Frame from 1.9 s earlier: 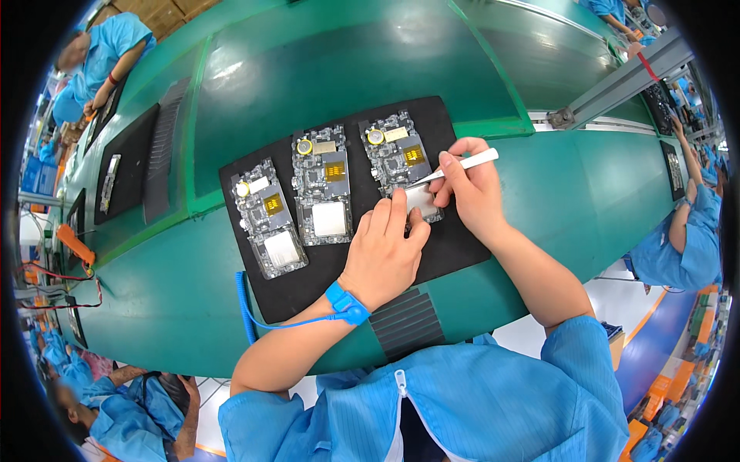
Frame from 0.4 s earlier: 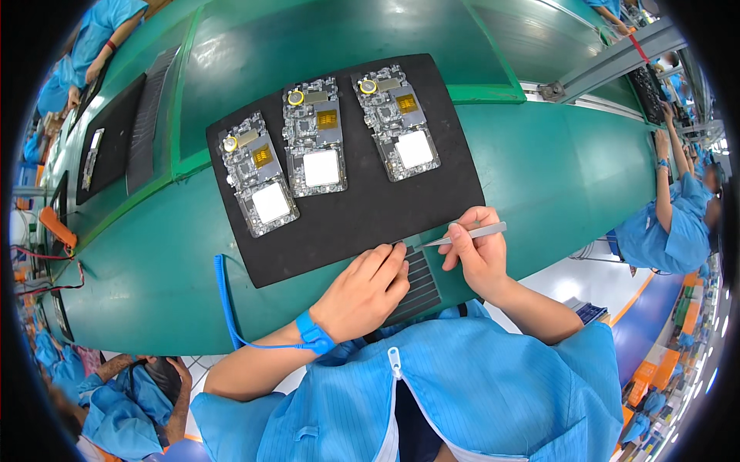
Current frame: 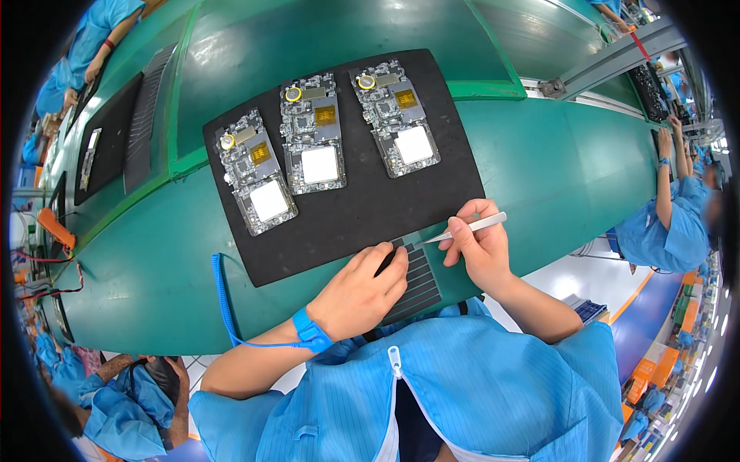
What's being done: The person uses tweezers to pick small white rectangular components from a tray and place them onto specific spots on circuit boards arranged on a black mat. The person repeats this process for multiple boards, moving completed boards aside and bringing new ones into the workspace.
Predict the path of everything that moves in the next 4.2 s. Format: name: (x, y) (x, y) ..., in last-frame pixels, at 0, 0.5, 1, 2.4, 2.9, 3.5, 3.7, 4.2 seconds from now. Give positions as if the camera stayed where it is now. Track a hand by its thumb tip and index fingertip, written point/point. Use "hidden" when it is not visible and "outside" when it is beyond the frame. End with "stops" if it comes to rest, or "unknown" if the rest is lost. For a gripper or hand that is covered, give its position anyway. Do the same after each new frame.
metal tweezers: (466, 229) (467, 219) (386, 123) (386, 120) (386, 123) (377, 150) (379, 153) (468, 230)
left hand: (391, 291)/(397, 272) (388, 292)/(399, 269) (372, 226)/(343, 184) (360, 212)/(352, 176) (357, 213)/(352, 178) (362, 212)/(350, 175) (359, 212)/(348, 176) (395, 296)/(402, 258)
right hand: (454, 220)/(460, 215) (468, 201)/(470, 194) (378, 109)/(384, 104) (375, 107)/(381, 105) (375, 111)/(380, 108) (358, 150)/(367, 138) (364, 149)/(373, 136) (456, 220)/(465, 211)

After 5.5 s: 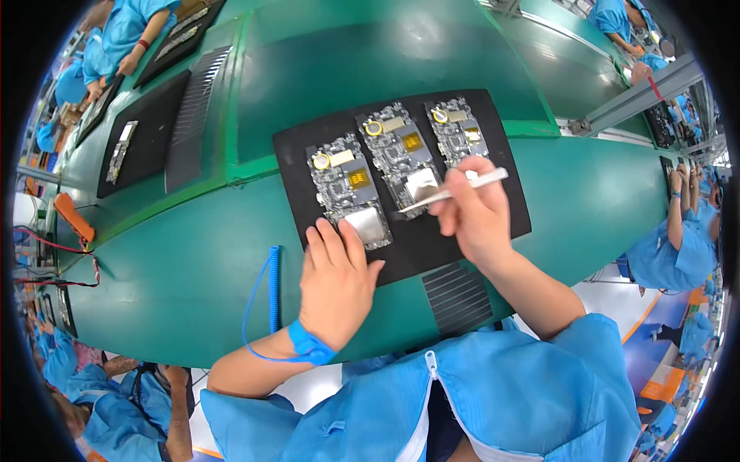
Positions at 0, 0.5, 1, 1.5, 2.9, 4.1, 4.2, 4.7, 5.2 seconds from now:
metal tweezers: (454, 192) (411, 191) (412, 189) (411, 189) (413, 212) (423, 215) (474, 197) (521, 164) (522, 194)
black foam mat with three circuit boards: (402, 185) (402, 185) (402, 185) (402, 185) (402, 185) (402, 185) (402, 185) (415, 190) (556, 212)
left hand: (370, 261)/(344, 225) (385, 276)/(375, 248) (384, 274)/(373, 248) unknown
right hand: (456, 173)/(456, 169) (407, 175)/(412, 168) (408, 172)/(412, 165) (406, 174)/(412, 169) (403, 206)/(411, 192) (417, 205)/(424, 190) (470, 179)/(472, 165) (508, 174)/(508, 171) (613, 233)/(622, 230)

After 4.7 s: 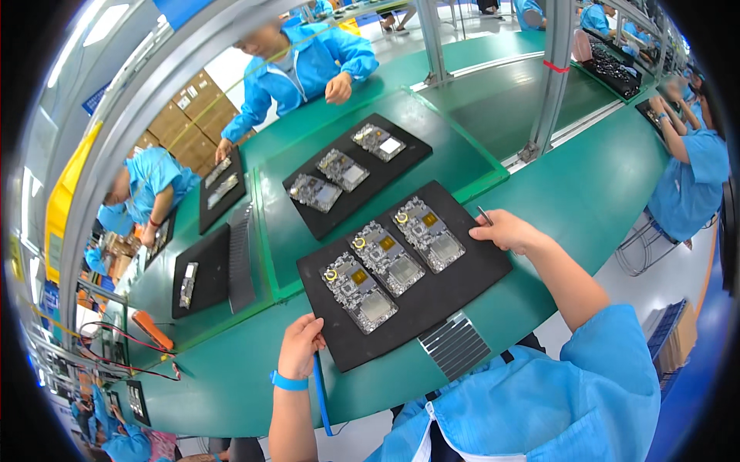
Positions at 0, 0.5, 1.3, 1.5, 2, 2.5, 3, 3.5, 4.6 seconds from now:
metal tweezers: (486, 217) (490, 241) (497, 289) (480, 293) (478, 296) (475, 296) (460, 217) (457, 220) (462, 240)
black foam mat with three circuit boards: (402, 275) (557, 234) (568, 200) (568, 200) (568, 200) (568, 200) (568, 200) (568, 200) hidden
black foam mat with three circuit boards: (356, 174) (356, 174) (391, 255) (396, 274) stops
left hand: (322, 317)/(328, 316) (432, 242)/(425, 235) (386, 334)/(384, 317) (413, 359)/(410, 343) (451, 352)/(443, 332) (449, 352)/(442, 331) (452, 281)/(441, 258) (449, 282)/(439, 261) (447, 290)/(441, 265)
right hand: (475, 231)/(480, 227) (617, 218)/(624, 208) (498, 270)/(493, 289) (470, 294)/(474, 294) (466, 298)/(470, 300) (463, 298)/(465, 297) (452, 209)/(450, 211) (448, 214)/(446, 215) (448, 244)/(448, 235)

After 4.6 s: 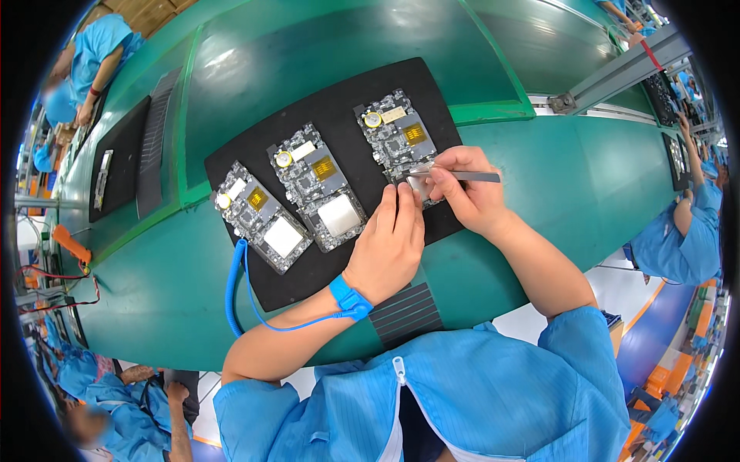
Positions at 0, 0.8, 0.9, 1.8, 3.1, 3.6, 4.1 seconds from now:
metal tweezers: (454, 176) (462, 266) (462, 268) (455, 252) (366, 159) stops
left hand: (410, 231)/(412, 196) (393, 326)/(399, 306) (393, 323)/(399, 305) (393, 322)/(396, 308) (354, 258)/(341, 229) stops
right hand: (433, 174)/(436, 161) (449, 263)/(453, 252) (448, 265)/(453, 255) (447, 244)/(446, 234) (349, 151)/(353, 146) stops

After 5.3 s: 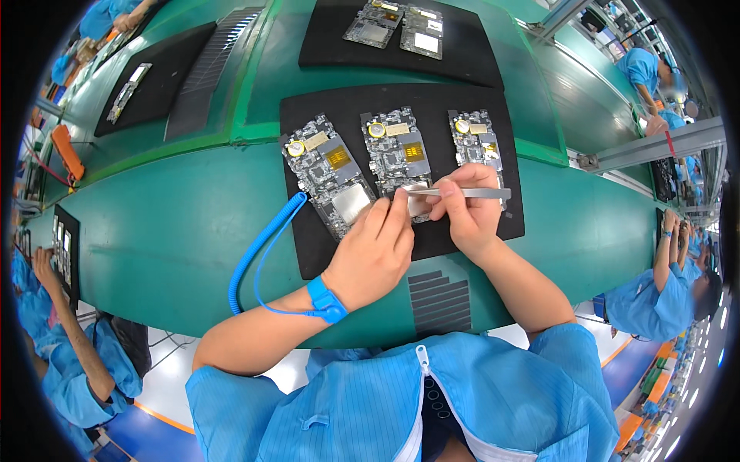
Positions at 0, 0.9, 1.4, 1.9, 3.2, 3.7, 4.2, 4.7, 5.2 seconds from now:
metal tweezers: (460, 193) (486, 266) (486, 258) (414, 165) (380, 160) (381, 159) (380, 160) (381, 191) (374, 196)
left hand: (403, 244)/(405, 213) (415, 312)/(422, 293) (415, 312)/(425, 293) (358, 260)/(352, 227) (356, 250)/(351, 218) (356, 249)/(352, 219) (355, 250)/(352, 218) (363, 244)/(355, 213) (364, 247)/(351, 214)
right hand: (445, 187)/(456, 175) (480, 261)/(485, 251) (478, 251)/(480, 243) (401, 159)/(402, 150) (366, 152)/(369, 145) (366, 152)/(368, 145) (364, 154)/(368, 148) (359, 188)/(367, 173) (354, 196)/(360, 181)

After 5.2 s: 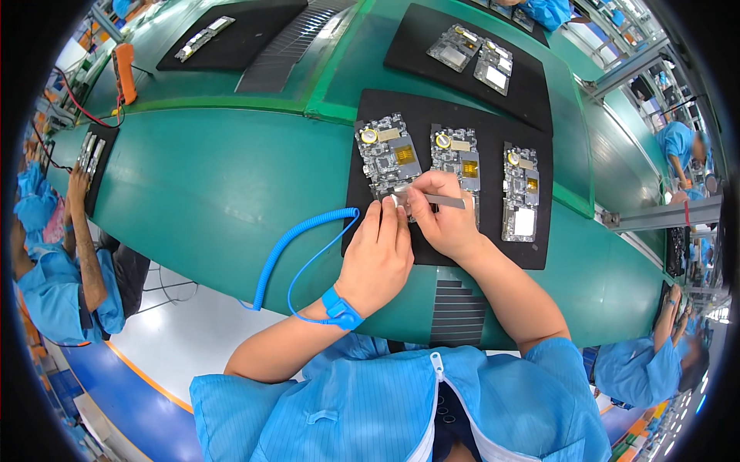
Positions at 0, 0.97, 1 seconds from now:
metal tweezers: (429, 198) (565, 250) (574, 263)
black foam mat with three circuit boards: (453, 180) (475, 213) (490, 224)
left hand: (403, 244)/(401, 210) (378, 172)/(376, 161) (392, 177)/(390, 167)
right hand: (410, 193)/(420, 180) (552, 251)/(551, 236) (559, 260)/(558, 243)

